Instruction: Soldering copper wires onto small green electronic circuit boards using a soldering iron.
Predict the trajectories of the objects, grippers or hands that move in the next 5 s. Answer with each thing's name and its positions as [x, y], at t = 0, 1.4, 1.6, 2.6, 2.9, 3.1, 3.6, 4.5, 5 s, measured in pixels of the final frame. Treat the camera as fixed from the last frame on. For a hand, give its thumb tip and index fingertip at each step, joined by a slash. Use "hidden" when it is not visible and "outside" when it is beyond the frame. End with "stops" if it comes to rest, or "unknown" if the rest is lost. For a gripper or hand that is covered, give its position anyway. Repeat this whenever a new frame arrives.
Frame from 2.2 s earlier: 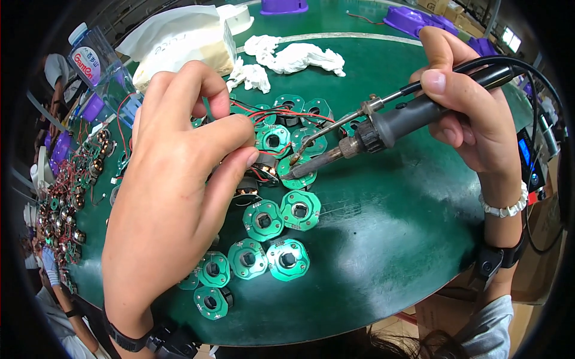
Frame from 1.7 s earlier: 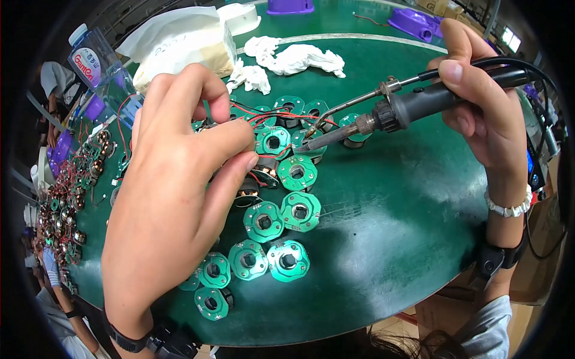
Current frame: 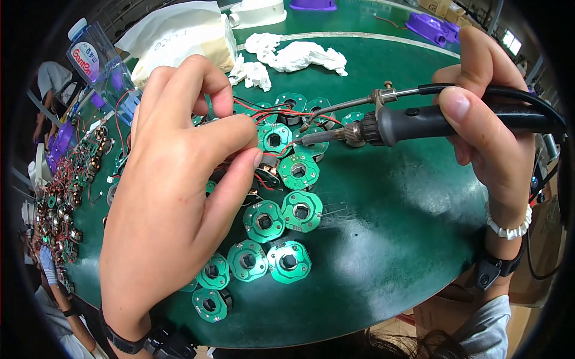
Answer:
soldering iron with solder feed tube: [415, 124] [417, 122] [417, 119] [412, 121] [410, 122] [419, 125] [418, 124] [485, 71] [476, 55]
red and black lead wire: [263, 156] [264, 159] [271, 159] [280, 161] [275, 161] [287, 159] [268, 165] [269, 188] [269, 188]
left hand: [237, 158]/[227, 153] [242, 168]/[228, 160] [248, 172]/[235, 166] [292, 170]/[284, 165] [287, 169]/[278, 166] [269, 171]/[259, 165] [241, 179]/[231, 171] [247, 180]/[252, 157] [295, 132]/[309, 80]
right hand: [452, 104]/[441, 27] [461, 82]/[455, 19] [453, 62]/[459, 17] [446, 63]/[446, 14] [449, 91]/[442, 21] [461, 91]/[449, 19] [450, 69]/[457, 20] [514, 48]/[524, 67] [502, 38]/[503, 42]

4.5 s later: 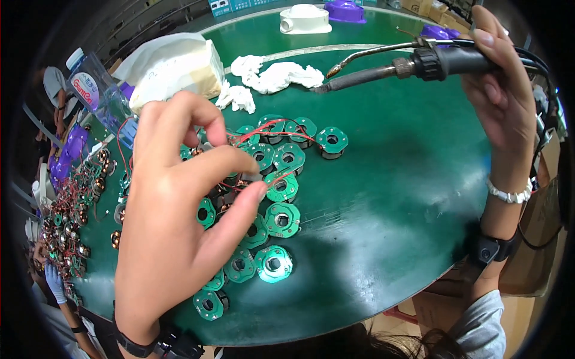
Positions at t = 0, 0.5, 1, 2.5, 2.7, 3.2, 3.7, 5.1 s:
soldering iron with solder feed tube: [449, 61] [443, 47] [440, 49] [435, 52] [426, 70] [398, 79] [393, 85] [416, 82]
red and black lead wire: [270, 133] [270, 133] [270, 133] [270, 133] [270, 133] [261, 130] [260, 128] [269, 119]
left hand: [230, 190]/[232, 170] [271, 146]/[279, 99] [231, 105]/[243, 93] [254, 144]/[263, 115] [256, 145]/[262, 122] [229, 133]/[236, 116] [233, 131]/[237, 118] [261, 130]/[263, 114]
right hand: [476, 30]/[490, 47] [468, 24]/[470, 27] [466, 27]/[469, 31] [455, 31]/[475, 51] [436, 37]/[461, 53] [410, 46]/[435, 55] [403, 49]/[428, 59] [428, 45]/[449, 55]

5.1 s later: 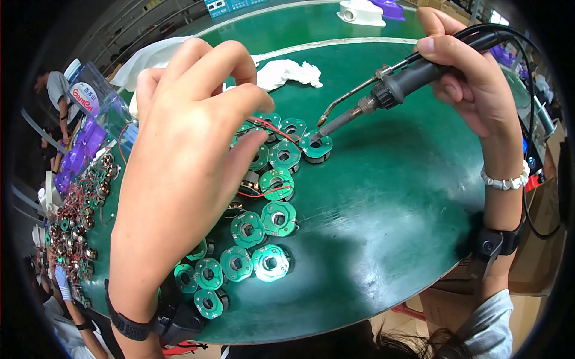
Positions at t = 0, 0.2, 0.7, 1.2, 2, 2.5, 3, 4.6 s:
soldering iron with solder feed tube: [411, 80] [403, 85] [402, 88] [400, 88] [399, 88] [397, 90] [400, 95] [350, 64]
red and black lead wire: [262, 123] [269, 134] [271, 155] [273, 157] [270, 158] [269, 156] [270, 159] [273, 165]
left hand: [252, 136]/[253, 121] [246, 141]/[249, 126] [251, 158]/[249, 147] [254, 157]/[250, 150] [248, 160]/[243, 153] [248, 159]/[242, 151] [245, 164]/[242, 156] [200, 156]/[196, 153]
right hand: [422, 40]/[445, 50] [411, 37]/[438, 43] [403, 42]/[434, 47] [406, 45]/[442, 54] [400, 40]/[440, 53] [402, 41]/[441, 52] [405, 44]/[443, 53] [354, 26]/[396, 41]

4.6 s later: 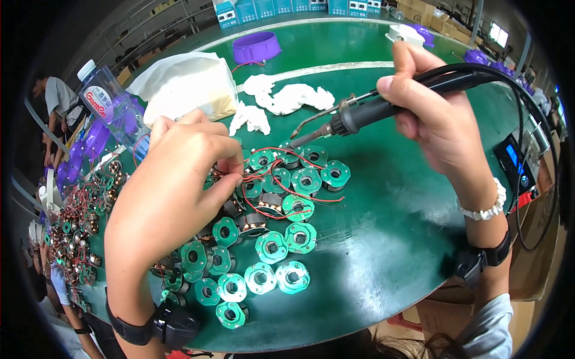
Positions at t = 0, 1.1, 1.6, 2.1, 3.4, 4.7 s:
soldering iron with solder feed tube: [373, 111] [372, 102] [364, 110] hidden [391, 110] [361, 157]
red and black lead wire: [247, 176] [252, 158] [251, 163] [249, 167] [251, 170] [251, 174]
left hand: [228, 178]/[226, 175] [229, 160]/[233, 139] unknown
right hand: [381, 79]/[412, 94] [380, 69]/[414, 79] [372, 72]/[408, 86] unknown

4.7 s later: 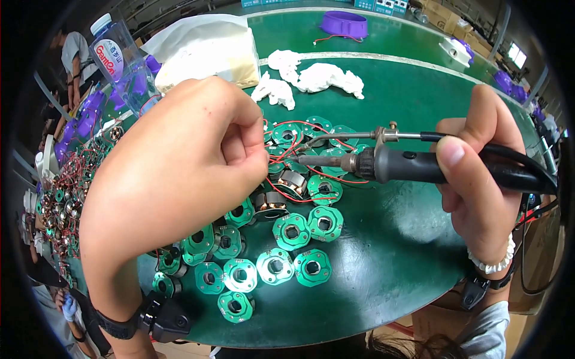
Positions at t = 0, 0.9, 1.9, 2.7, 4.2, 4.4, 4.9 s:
soldering iron with solder feed tube: [409, 166] [388, 203] [397, 200] [446, 119] [410, 60] [402, 60] [416, 46]
red and black lead wire: [271, 160] [272, 175] [261, 173] hidden hidden hidden hidden
red and black wire with white plug: hidden hidden hidden hidden [153, 138] [111, 126] [160, 169]
left hand: [248, 154]/[239, 155] [244, 174]/[241, 168] [229, 165]/[225, 159] [209, 138]/[217, 127] [151, 136]/[156, 135] [107, 113]/[121, 108] [147, 164]/[162, 156]
right hand: [439, 141]/[438, 114] [410, 195]/[449, 189] [445, 186]/[466, 136] [474, 95]/[492, 112] [432, 45]/[448, 67] [424, 45]/[441, 67] [451, 23]/[473, 58]

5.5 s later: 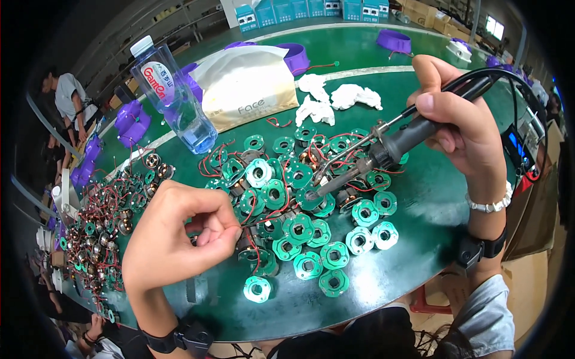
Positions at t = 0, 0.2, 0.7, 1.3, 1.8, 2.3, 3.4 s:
soldering iron with solder feed tube: [410, 137] [399, 150] [385, 158] [382, 160] [386, 161] [400, 140] [417, 69]
red and black wire with white plug: [247, 224] [251, 234] [265, 235] [267, 238] [266, 237] [255, 224] [145, 167]
left hand: [232, 233]/[219, 239] [238, 237]/[224, 246] [253, 243]/[246, 244] [257, 245]/[250, 246] [254, 243]/[247, 245] [243, 224]/[235, 232] [162, 194]/[160, 185]
right hand: [416, 95]/[440, 99] [413, 109]/[436, 110] [397, 120]/[422, 118] [390, 123]/[420, 125] [396, 124]/[423, 121] [418, 97]/[438, 99] [432, 51]/[430, 54]

